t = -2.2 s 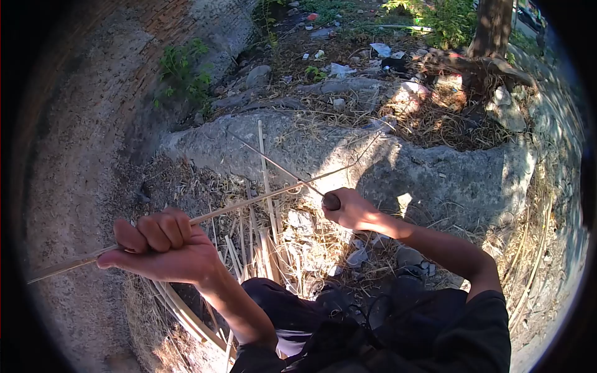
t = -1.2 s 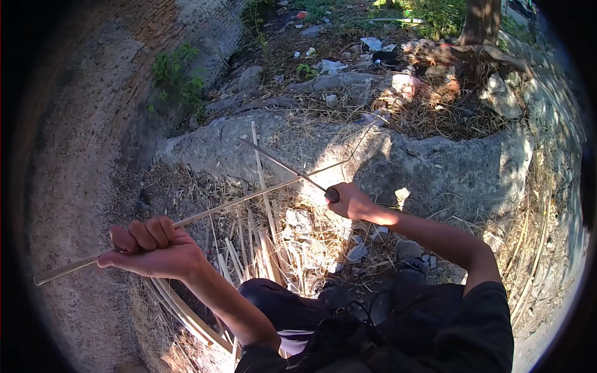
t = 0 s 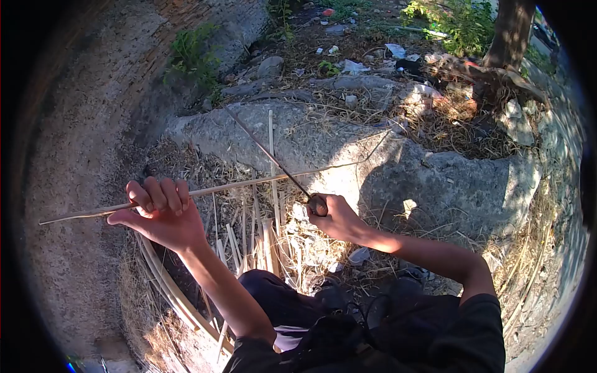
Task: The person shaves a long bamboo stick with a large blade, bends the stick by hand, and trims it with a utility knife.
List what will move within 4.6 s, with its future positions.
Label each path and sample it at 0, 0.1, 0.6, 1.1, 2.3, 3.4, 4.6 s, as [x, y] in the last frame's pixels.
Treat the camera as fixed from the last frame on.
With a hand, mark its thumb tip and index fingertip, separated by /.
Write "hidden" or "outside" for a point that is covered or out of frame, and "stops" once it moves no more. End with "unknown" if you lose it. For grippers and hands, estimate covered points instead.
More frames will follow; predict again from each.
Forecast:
long thin bamboo stick: [224, 187] [225, 187] [228, 187] [231, 194] [230, 188] [216, 174] [164, 194]
large blade with wooden handle: [275, 160] [273, 160] [278, 155] [282, 160] [301, 154] [320, 112] [194, 174]
left hand: [108, 222]/[147, 211] [110, 224]/[150, 208] [115, 216]/[158, 214] [119, 224]/[161, 220] [119, 220]/[159, 216] [157, 174]/[162, 150] [125, 193]/[129, 177]
right hand: [313, 215]/[317, 213] [312, 215]/[318, 213] [318, 214]/[320, 213] [316, 212]/[320, 212] [331, 200]/[332, 200] [327, 174]/[334, 166] [206, 208]/[213, 203]

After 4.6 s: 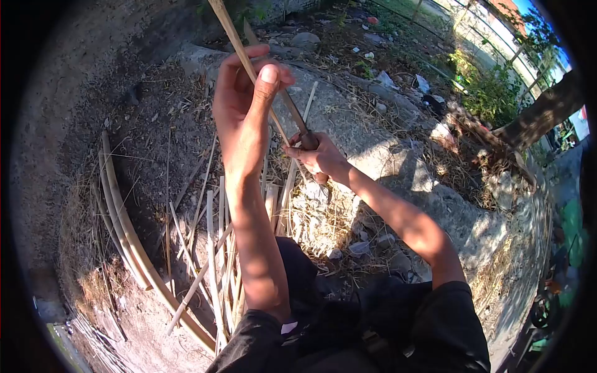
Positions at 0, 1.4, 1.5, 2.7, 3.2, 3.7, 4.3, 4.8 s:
long thin bamboo stick: [269, 107] [273, 143] [276, 147] [285, 154] [297, 158] [278, 152] [267, 155] [271, 154]
large blade with wooden handle: [289, 104] [300, 164] [303, 168] [301, 169] [310, 171] [304, 165] [305, 172] [296, 167]
left hand: [267, 65]/[266, 50] [227, 116]/[250, 150] [224, 119]/[246, 153] [242, 123]/[255, 163] [257, 126]/[258, 168] [218, 126]/[244, 155] [207, 131]/[233, 158] [210, 130]/[236, 158]
right hand: [288, 149]/[292, 148] [312, 199]/[317, 201] [312, 203]/[318, 204] [317, 203]/[323, 204] [323, 204]/[327, 205] [321, 199]/[326, 203] [315, 206]/[323, 205] [315, 204]/[322, 204]

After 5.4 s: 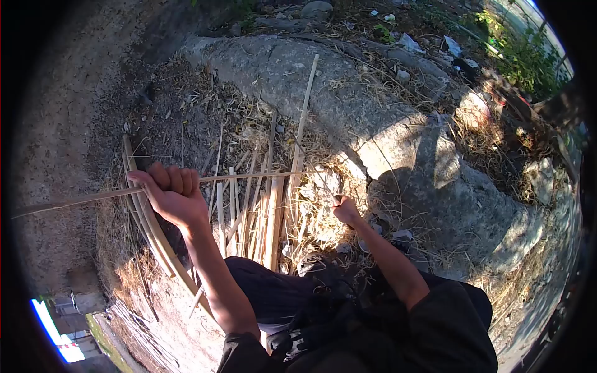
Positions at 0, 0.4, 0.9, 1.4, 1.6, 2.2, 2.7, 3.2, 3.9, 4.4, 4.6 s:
long thin bamboo stick: [201, 179] [199, 179] [200, 179] [200, 179] [199, 179] [182, 180] [58, 187] outside [246, 45] [445, 118] [497, 144]
large blade with wooden handle: [321, 179] [329, 188] [326, 188] [333, 193] [338, 198] [334, 181] [356, 126] [349, 219] stops
left hand: [129, 177]/[163, 193] [129, 175]/[163, 190] [129, 174]/[164, 190] [129, 173]/[163, 190] [129, 173]/[162, 190] [117, 179]/[151, 192] [37, 184]/[60, 182] outside [268, 35]/[277, 35] [467, 145]/[465, 160] [492, 183]/[485, 180]
right hand: [328, 205]/[332, 204] [337, 214]/[341, 213] [341, 221]/[344, 220] [344, 226]/[346, 224] [346, 229]/[346, 228] [347, 208]/[349, 206] [401, 141]/[402, 128] [365, 54]/[358, 46] unknown

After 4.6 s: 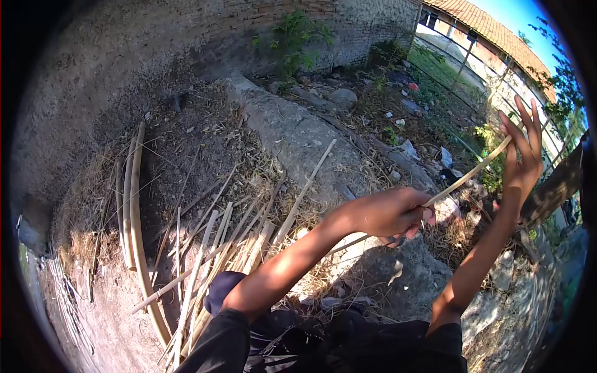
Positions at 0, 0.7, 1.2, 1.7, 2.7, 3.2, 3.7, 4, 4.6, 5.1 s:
long thin bamboo stick: [434, 200] [480, 106] [442, 96] [411, 103] [317, 96] [288, 104] [270, 132] [284, 186] [291, 158] [276, 201]
left hand: [429, 215]/[428, 220] [328, 130]/[319, 117] [317, 208]/[307, 203] [329, 216]/[319, 209] [310, 155]/[316, 146] [308, 160]/[307, 148] [318, 210]/[316, 201] [322, 221]/[331, 192] [321, 219]/[313, 192] [322, 199]/[320, 198]
right hand: [514, 131]/[506, 110] [475, 162]/[467, 166] [423, 160]/[417, 168] [396, 174]/[387, 180] [331, 175]/[314, 189] [321, 185]/[305, 193] [373, 200]/[369, 196] [382, 227]/[377, 225] [373, 237]/[366, 240] [368, 242]/[362, 242]

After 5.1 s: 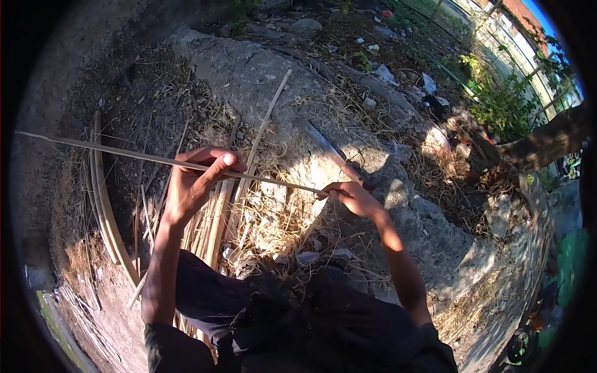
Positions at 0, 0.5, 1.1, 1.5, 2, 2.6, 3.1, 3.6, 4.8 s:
long thin bamboo stick: [191, 166] [223, 206] [227, 225] [241, 242] [242, 244] [264, 252] [268, 258] [271, 256] [273, 259]
large blade with wooden handle: [335, 155] [335, 154] [334, 158] [314, 180] [308, 177] [297, 185] [303, 176] [301, 176] [296, 181]
left hand: [231, 157]/[237, 152] [255, 183]/[262, 177] [259, 191]/[277, 190] [261, 207]/[278, 211] [264, 211]/[283, 220] [284, 218]/[292, 216] [288, 223]/[296, 216] [291, 224]/[296, 217] [293, 228]/[299, 221]
right hand: [331, 193]/[324, 193] [354, 180]/[358, 165] [338, 179]/[346, 175] [328, 216]/[337, 214] [326, 215]/[333, 211] [323, 219]/[330, 218] [322, 216]/[328, 219] [324, 214]/[330, 217] [328, 210]/[333, 211]

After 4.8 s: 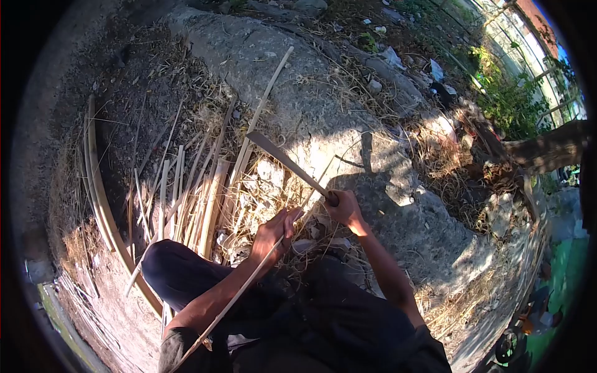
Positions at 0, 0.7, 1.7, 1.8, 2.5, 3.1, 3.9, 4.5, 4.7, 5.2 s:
long thin bamboo stick: [268, 255] [265, 252] [262, 247] [264, 249] [266, 251] [266, 250] [261, 248] [226, 227] [228, 227] [237, 238]
large blade with wooden handle: [295, 168] [311, 152] [337, 181] [338, 181] [345, 181] [341, 186] [346, 177] [310, 178] [298, 173] [313, 168]
left hand: [289, 222]/[296, 213] [287, 217]/[294, 208] [282, 212]/[290, 208] [283, 214]/[290, 209] [285, 215]/[293, 210] [287, 217]/[295, 208] [282, 211]/[291, 205] [249, 189]/[270, 199] [250, 193]/[270, 199] [270, 197]/[278, 208]
right hand: [328, 199]/[333, 200] [330, 192]/[336, 192] [358, 209]/[363, 211] [359, 207]/[363, 209] [363, 213]/[369, 219] [363, 216]/[370, 225] [364, 208]/[368, 217] [328, 220]/[336, 214] [315, 215]/[321, 212] [326, 209]/[332, 209]

